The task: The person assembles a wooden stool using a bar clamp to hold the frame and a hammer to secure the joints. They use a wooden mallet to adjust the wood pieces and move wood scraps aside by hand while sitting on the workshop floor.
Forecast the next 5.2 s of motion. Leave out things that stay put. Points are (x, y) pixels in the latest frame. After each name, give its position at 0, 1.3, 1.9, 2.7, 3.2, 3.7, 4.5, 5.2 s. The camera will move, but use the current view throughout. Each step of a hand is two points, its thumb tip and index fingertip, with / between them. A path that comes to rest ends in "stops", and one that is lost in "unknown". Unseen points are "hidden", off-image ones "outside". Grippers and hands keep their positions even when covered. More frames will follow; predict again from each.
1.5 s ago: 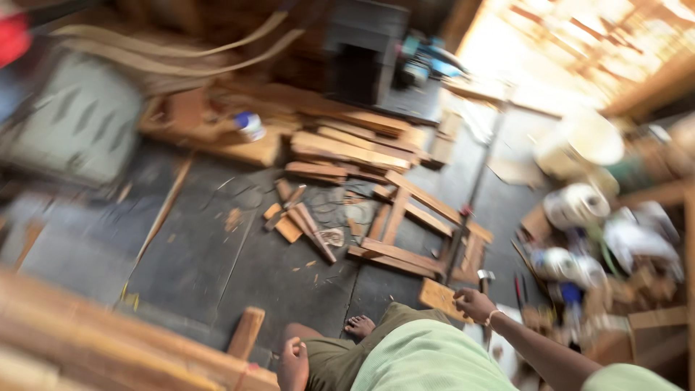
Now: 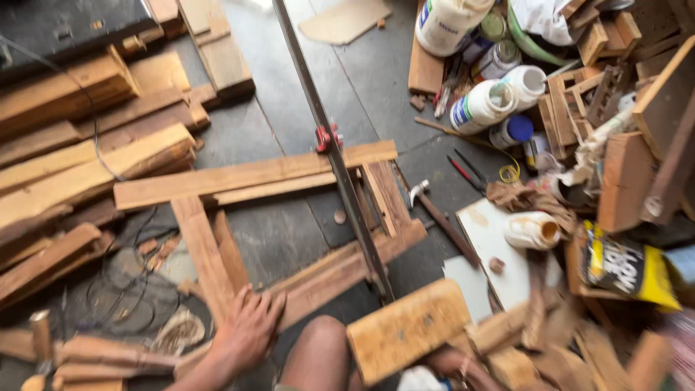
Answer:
long metal bar clamp with red jaw and wooden block: (339, 168) (345, 170) (346, 183) (344, 185) (344, 175) stops
wooden stool frame: (288, 234) (285, 252) (290, 259) (293, 260) (300, 281) stops
left hand: (272, 332)/(281, 290) (323, 295)/(310, 265) (378, 218)/(366, 207) (376, 227)/(360, 218) (369, 327)/(375, 315) (392, 313)/(396, 321) (392, 315)/(401, 321) (391, 315)/(407, 322)
right hand: (417, 356)/(408, 342) (423, 322)/(420, 309) (404, 286)/(385, 289) (423, 354)/(420, 338) (428, 364)/(423, 348) (416, 363)/(415, 342) (409, 351)/(413, 339) (411, 362)/(410, 350)

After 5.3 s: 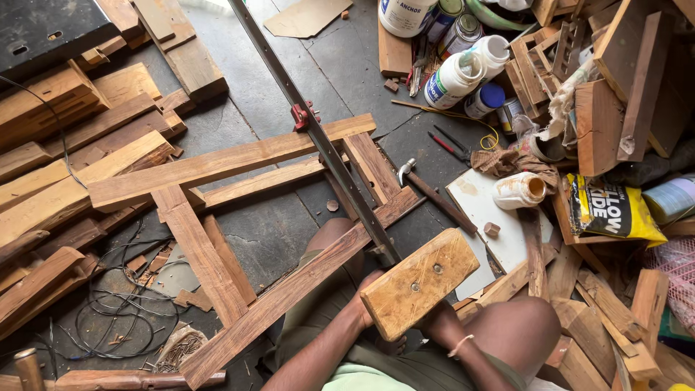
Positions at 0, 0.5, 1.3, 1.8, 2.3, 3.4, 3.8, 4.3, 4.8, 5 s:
long metal bar clamp with red jaw and wooden block: (325, 147) (324, 149) (322, 154) (307, 151) (308, 148) (309, 147) (307, 149) (303, 147) (297, 144) (300, 139)
wooden stool frame: (282, 223) (282, 223) (282, 222) (301, 209) (299, 225) (253, 212) (241, 205) (241, 191) (248, 195) (251, 185)
left hand: (387, 274)/(406, 279) (376, 292)/(385, 298) (345, 160)/(339, 163) (328, 157)/(325, 162) (334, 157)/(323, 154) (324, 160)/(322, 160) (323, 161)/(316, 161) (321, 160)/(313, 157) stops
right hand: (412, 321)/(416, 303) (435, 319)/(433, 310) (434, 272)/(443, 264) (423, 277)/(435, 265) (426, 268)/(435, 255) (435, 314)/(426, 301) (396, 256)/(370, 264) (385, 261)/(359, 277) (406, 263)/(389, 268) (412, 262)/(398, 264)

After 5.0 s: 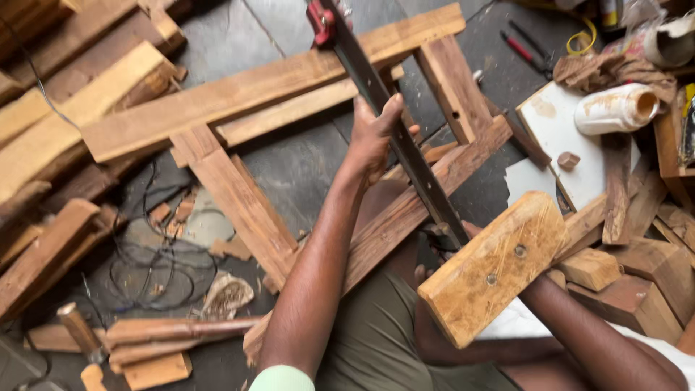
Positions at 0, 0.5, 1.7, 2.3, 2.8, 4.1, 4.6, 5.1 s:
long metal bar clamp with red jaw and wooden block: (358, 67) (351, 78) (356, 66) (351, 72) (345, 81) (341, 65) (343, 64) (344, 56)
wooden stool frame: (320, 152) (321, 159) (330, 152) (340, 156) (350, 158) (351, 150) (352, 146) (349, 140)
left hand: (399, 98)/(379, 89) (398, 107)/(382, 102) (400, 96)/(380, 86) (398, 107)/(377, 96) (388, 112)/(371, 108) (380, 77)/(352, 70) (382, 73)/(361, 69) (382, 67)/(364, 66)
right hand: (491, 225)/(467, 223) (473, 233)/(454, 231) (438, 251)/(434, 241) (434, 253)/(431, 243) (432, 257)/(429, 245) (433, 252)/(432, 237) stops

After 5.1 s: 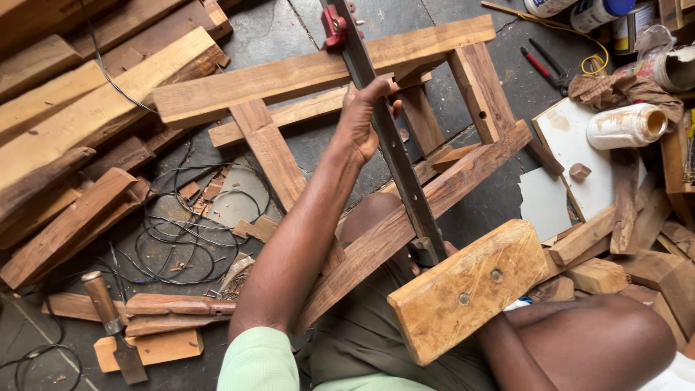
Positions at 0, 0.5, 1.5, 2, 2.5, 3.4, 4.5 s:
long metal bar clamp with red jaw and wooden block: (361, 67) (354, 69) (367, 113) (372, 113) (360, 114) (363, 115) (352, 92)
wooden stool frame: (358, 147) (354, 144) (347, 148) (349, 147) (338, 145) (334, 145) (344, 151)
left hand: (393, 81)/(377, 78) (386, 81)/(369, 76) (386, 80)/(368, 77) (390, 82)/(372, 78) (381, 81)/(357, 78) (381, 77)/(359, 73) (472, 297)/(468, 215)
right hand: (430, 264)/(432, 248) (433, 286)/(437, 267) (452, 330)/(434, 326) (445, 325)/(428, 325) (440, 322)/(437, 313) (450, 317)/(436, 311) (421, 314)/(419, 298)

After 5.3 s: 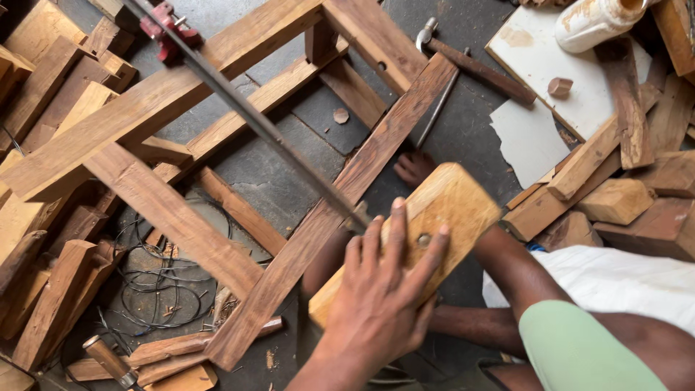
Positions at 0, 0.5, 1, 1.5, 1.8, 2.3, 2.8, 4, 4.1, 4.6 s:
long metal bar clamp with red jaw and wooden block: (239, 101) (253, 99) (258, 135) (241, 146) (249, 169) (248, 167) (264, 173) (243, 165) (239, 163) (247, 153)
wooden stool frame: (255, 152) (231, 164) (226, 194) (217, 200) stops
thin metal rod: (439, 106) (435, 212) (429, 360) outside outside outside outside outside outside outside
left hand: (429, 299)/(445, 225) (446, 287)/(454, 222) (451, 299)/(457, 239) (437, 306)/(434, 250) (432, 306)/(429, 252) (427, 300)/(426, 248) (435, 302)/(434, 252) (426, 298)/(433, 248) (426, 297)/(432, 246) (433, 293)/(439, 241)
right hand: (433, 129)/(445, 124) (465, 205)/(476, 202) (565, 305)/(566, 295) outside outside outside/(408, 390) outside/(407, 390) (359, 380)/(360, 360) outside/(371, 363) (348, 384)/(370, 348)

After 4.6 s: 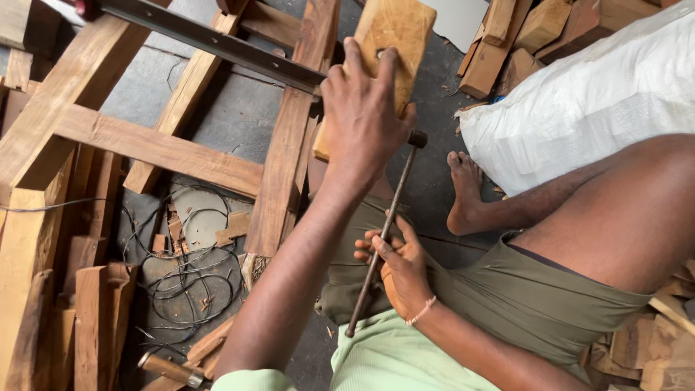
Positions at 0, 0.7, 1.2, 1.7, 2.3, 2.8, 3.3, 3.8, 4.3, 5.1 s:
long metal bar clamp with red jaw and wooden block: (195, 38) (122, 10) (119, 6) (144, 3) (172, 8) (190, 25) (193, 19) (189, 43) (166, 66) (155, 31)
wooden stool frame: (190, 92) (190, 92) (190, 92) (190, 92) (177, 48) (171, 54) (153, 65) (148, 93) (155, 117) (172, 85)
thin metal rod: (383, 237) (427, 201) outside (458, 28) (474, 26) (464, 28) (449, 30) (417, 35) hidden hidden
left hand: (406, 115)/(385, 53) (396, 106)/(374, 52) (394, 101)/(381, 41) (400, 117)/(386, 46) (392, 118)/(394, 64) (390, 115)/(381, 52) (402, 81)/(372, 37) (372, 50)/(348, 40) (336, 126)/(310, 117) (202, 143)/(174, 122)
right hand: (378, 242)/(385, 216) (416, 215)/(414, 181) outside outside/(460, 1) (462, 2)/(469, 14) (390, 33)/(386, 38) outside outside (274, 98)/(229, 62) (263, 96)/(210, 24)

